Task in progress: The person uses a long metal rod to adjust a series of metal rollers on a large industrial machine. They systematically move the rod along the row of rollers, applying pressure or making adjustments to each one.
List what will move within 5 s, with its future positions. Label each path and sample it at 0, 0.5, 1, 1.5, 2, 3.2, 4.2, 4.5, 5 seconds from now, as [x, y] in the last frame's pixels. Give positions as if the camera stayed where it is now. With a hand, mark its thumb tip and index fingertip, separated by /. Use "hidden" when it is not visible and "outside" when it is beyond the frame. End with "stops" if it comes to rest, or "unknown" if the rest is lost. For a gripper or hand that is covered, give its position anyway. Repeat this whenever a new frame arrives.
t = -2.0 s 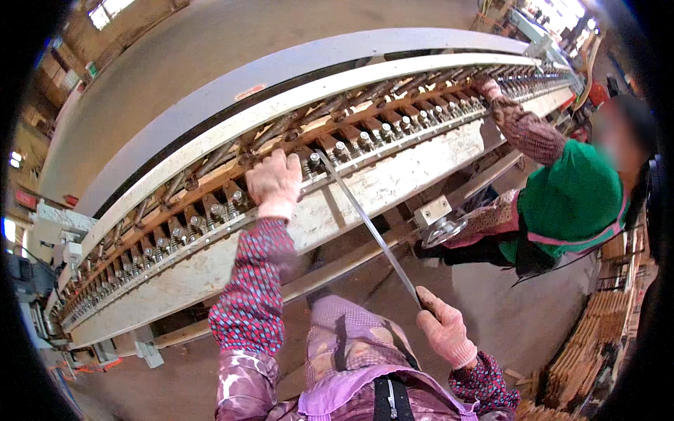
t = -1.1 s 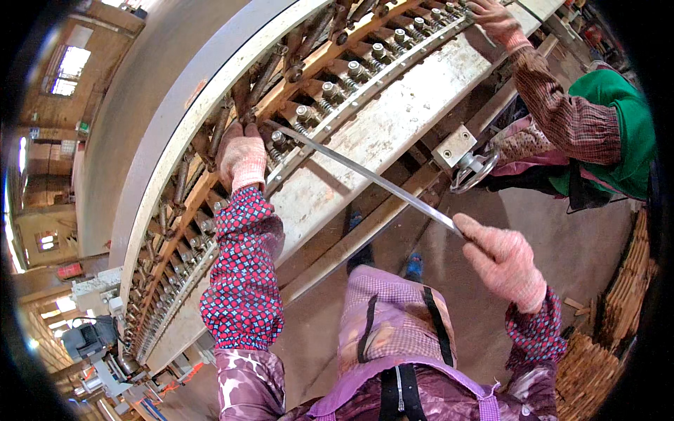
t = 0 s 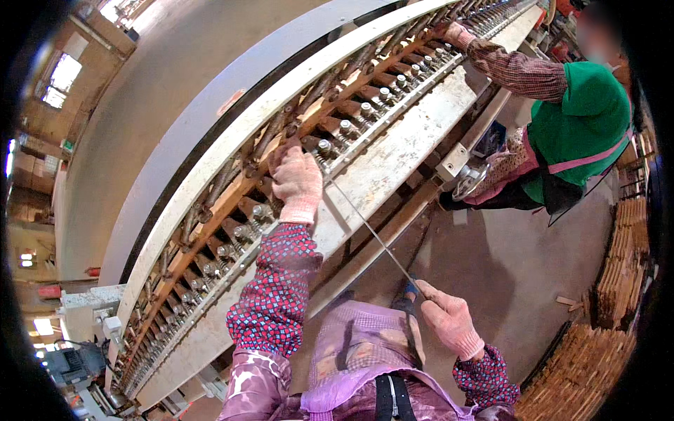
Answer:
long flat metal rod: [369, 226] [380, 217] [377, 210] [374, 180] [315, 267] [287, 293] [269, 307] [270, 303] [279, 296]
left hand: [307, 153]/[297, 154] [336, 174]/[312, 151] [332, 169]/[308, 149] [323, 163]/[298, 140] [279, 240]/[243, 226] [235, 229]/[222, 225] [223, 255]/[204, 245] [217, 264]/[196, 251] [220, 253]/[199, 241]
right hand: [426, 305]/[419, 286] [438, 286]/[430, 266] [443, 272]/[433, 255] [427, 216]/[419, 203] [403, 312]/[393, 293] [336, 352]/[326, 339] [321, 370]/[317, 351] [325, 371]/[320, 354] [346, 354]/[337, 335]

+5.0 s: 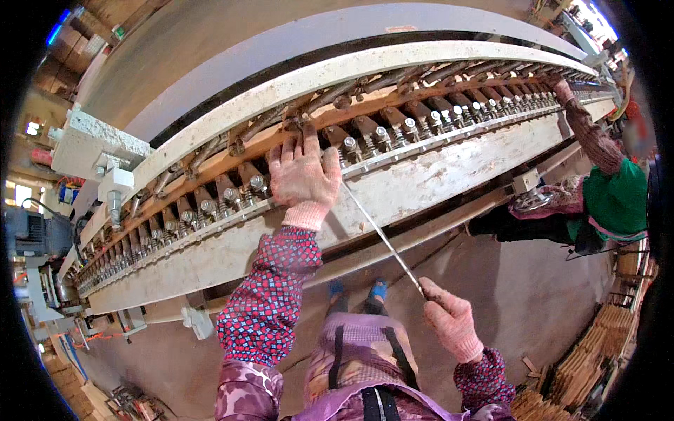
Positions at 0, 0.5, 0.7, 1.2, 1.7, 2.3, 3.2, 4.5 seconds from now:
long flat metal rod: [373, 224] [367, 226] [358, 232] [371, 228] [369, 228] [385, 224] [386, 218] [386, 213]
left hand: [330, 150]/[307, 127] [323, 152]/[300, 128] [320, 150]/[298, 127] [315, 152]/[299, 129] [313, 150]/[301, 134] [316, 152]/[302, 138] [328, 151]/[308, 132] [325, 148]/[307, 134]
right hand: [426, 307]/[421, 284] [420, 305]/[417, 285] [396, 303]/[392, 286] [423, 296]/[411, 281] [417, 297]/[406, 280] [431, 289]/[415, 269] [446, 284]/[427, 268] [441, 271]/[422, 279]

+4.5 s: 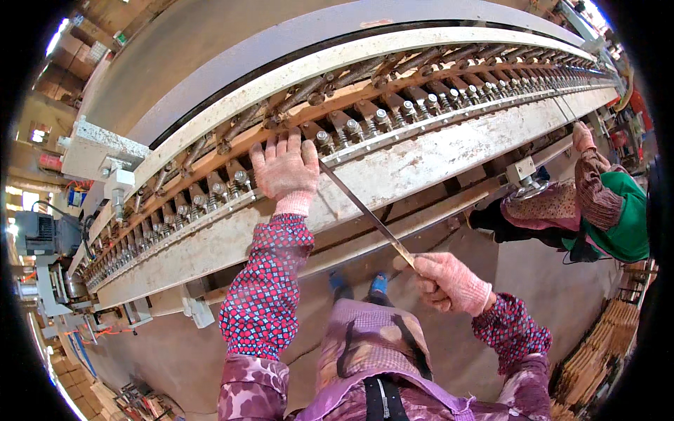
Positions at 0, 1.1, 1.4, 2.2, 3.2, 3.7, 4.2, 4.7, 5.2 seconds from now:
long flat metal rod: [359, 204] [325, 233] [322, 233] [330, 227] [312, 238] [296, 236] [297, 242] [309, 236] [303, 236]
left hand: [306, 145]/[291, 133] [297, 155]/[281, 136] [310, 154]/[289, 134] [310, 156]/[290, 129] [305, 155]/[288, 130] [296, 152]/[289, 135] [295, 149]/[288, 136] [301, 144]/[288, 129] [302, 145]/[292, 131]
right hand: [415, 262]/[398, 270] [351, 336]/[356, 310] [345, 336]/[353, 309] [344, 340]/[355, 316] [328, 345]/[344, 317] [305, 363]/[319, 335] [315, 359]/[327, 333] [328, 356]/[339, 332] [319, 364]/[329, 337]

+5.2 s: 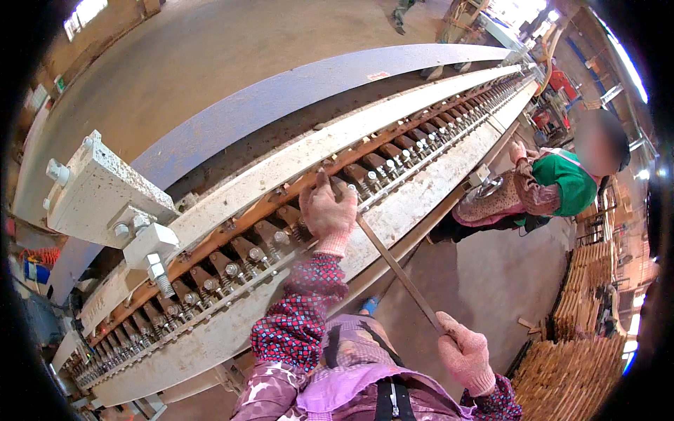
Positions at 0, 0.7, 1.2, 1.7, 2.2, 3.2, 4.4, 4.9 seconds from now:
left hand: [345, 181]/[325, 171] [342, 184]/[322, 173] [342, 187]/[326, 180] [346, 186]/[328, 178] [347, 188]/[337, 202] [354, 192]/[333, 173] [350, 194]/[328, 174] [351, 195]/[325, 172]
right hand: [443, 338]/[440, 315] [437, 337]/[435, 316] [447, 338]/[445, 316] [453, 343]/[450, 319] [451, 346]/[448, 324] [455, 328]/[452, 308] [446, 341]/[441, 318] [455, 341]/[448, 314]

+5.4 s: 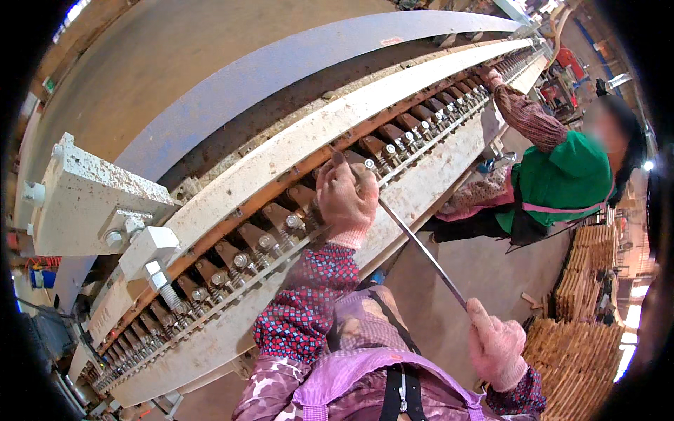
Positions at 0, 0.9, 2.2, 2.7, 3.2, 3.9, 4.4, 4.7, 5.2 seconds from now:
long flat metal rod: [414, 239] [404, 244] [417, 233] [422, 234] [428, 228] [386, 261] [376, 248] [382, 247] [384, 252]
left hand: [361, 167]/[339, 153] [365, 166]/[341, 148] [357, 162]/[334, 150] [353, 160]/[333, 151] [351, 163]/[328, 151] [306, 203]/[264, 192] [312, 191]/[281, 174] [318, 193]/[287, 174] [312, 190]/[288, 178]
right hand: [472, 324]/[468, 295] [454, 326]/[450, 306] [474, 300]/[458, 280] [472, 288]/[453, 273] [481, 276]/[458, 265] [449, 299]/[430, 284] [443, 301]/[428, 284] [458, 301]/[440, 284] [453, 308]/[441, 287]

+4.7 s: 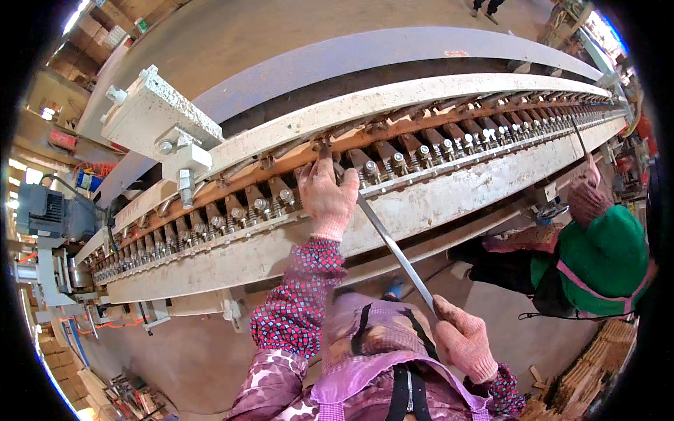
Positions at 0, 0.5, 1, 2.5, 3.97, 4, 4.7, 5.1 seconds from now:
long flat metal rod: [388, 239] [386, 244] [391, 243] [379, 257] [366, 243] [374, 247] [374, 249] [380, 248]
left hand: [348, 172]/[327, 147] [345, 168]/[327, 152] [352, 170]/[335, 157] [346, 170]/[334, 157] [343, 173]/[329, 164] [346, 177]/[330, 164] [345, 172]/[332, 158] [349, 176]/[325, 152]
right hand: [440, 325]/[432, 300] [433, 330]/[430, 303] [439, 337]/[438, 311] [413, 351]/[418, 321] [402, 332]/[400, 303] [407, 342]/[407, 313] [407, 359]/[407, 330] [415, 369]/[414, 336]

